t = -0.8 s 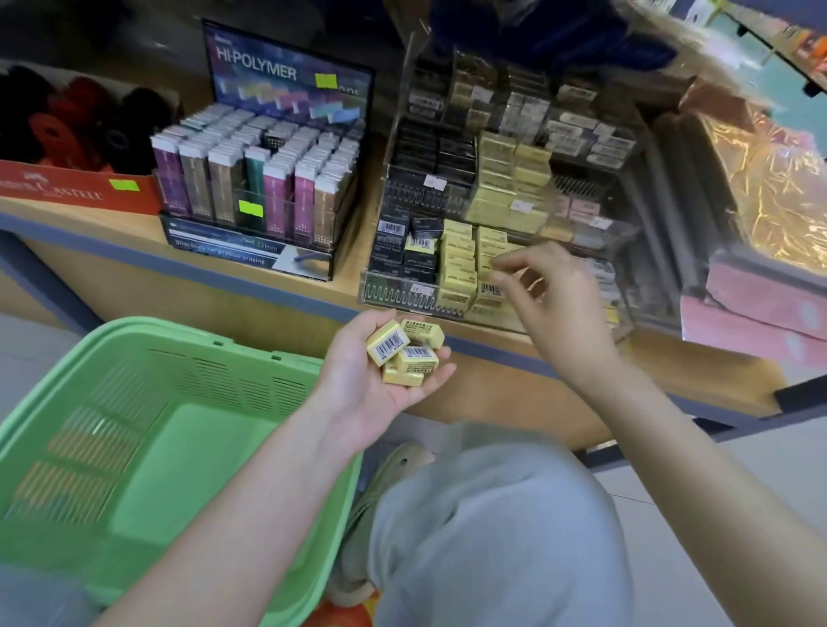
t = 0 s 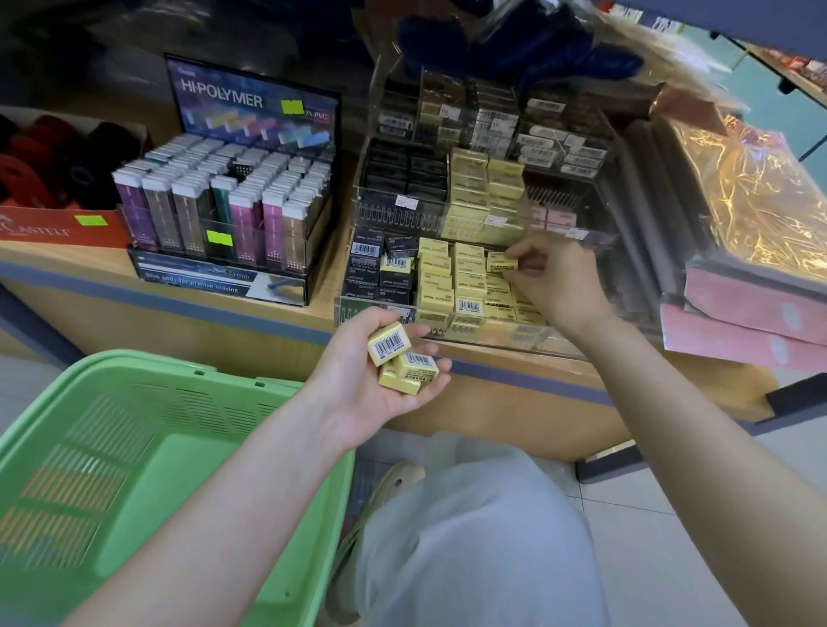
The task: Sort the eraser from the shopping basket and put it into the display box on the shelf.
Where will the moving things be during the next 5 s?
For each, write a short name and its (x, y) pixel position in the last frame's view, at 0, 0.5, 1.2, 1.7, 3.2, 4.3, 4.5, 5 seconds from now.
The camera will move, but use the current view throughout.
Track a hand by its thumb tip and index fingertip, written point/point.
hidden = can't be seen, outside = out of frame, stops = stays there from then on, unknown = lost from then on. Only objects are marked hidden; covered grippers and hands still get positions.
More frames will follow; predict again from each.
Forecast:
small yellow eraser: (388, 343) (382, 343) (520, 262) (497, 272) stops
small yellow eraser: hidden hidden hidden (381, 339) (505, 282) stops
small yellow eraser: (416, 366) (409, 365) (384, 364) (374, 368) (392, 347) (418, 314) (429, 321) (508, 298)
small yellow eraser: (398, 380) (392, 379) (368, 385) (360, 387) (372, 379) (385, 368) (390, 374) (377, 358)
left hand: (405, 315)/(437, 332) (391, 308)/(424, 335) (400, 332)/(416, 333) (385, 303)/(420, 332) (397, 321)/(420, 326) (421, 309)/(422, 313) (426, 310)/(424, 323) (397, 311)/(406, 348)
right hand: (506, 272)/(504, 257) (482, 263)/(479, 256) (514, 271)/(529, 265) (501, 275)/(501, 265) (514, 289)/(506, 269) (414, 332)/(422, 307) (426, 337)/(420, 315) (517, 276)/(517, 293)

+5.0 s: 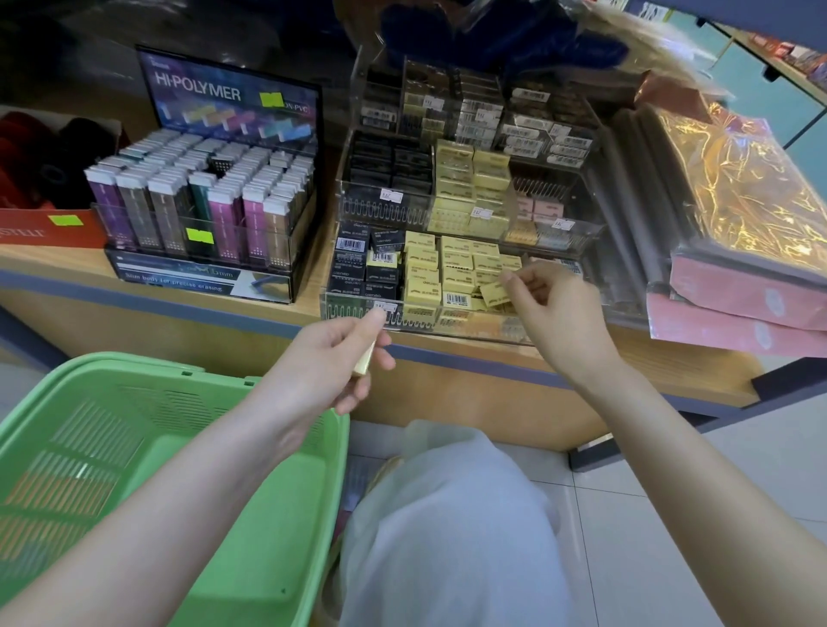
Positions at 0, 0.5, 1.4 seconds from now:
small yellow eraser: (364, 358) (361, 337) (445, 326)
left hand: (383, 309)/(394, 347) (368, 345)/(372, 331) (429, 325)/(460, 312)
right hand: (505, 270)/(505, 288) (494, 295)/(495, 290) (450, 328)/(439, 322)

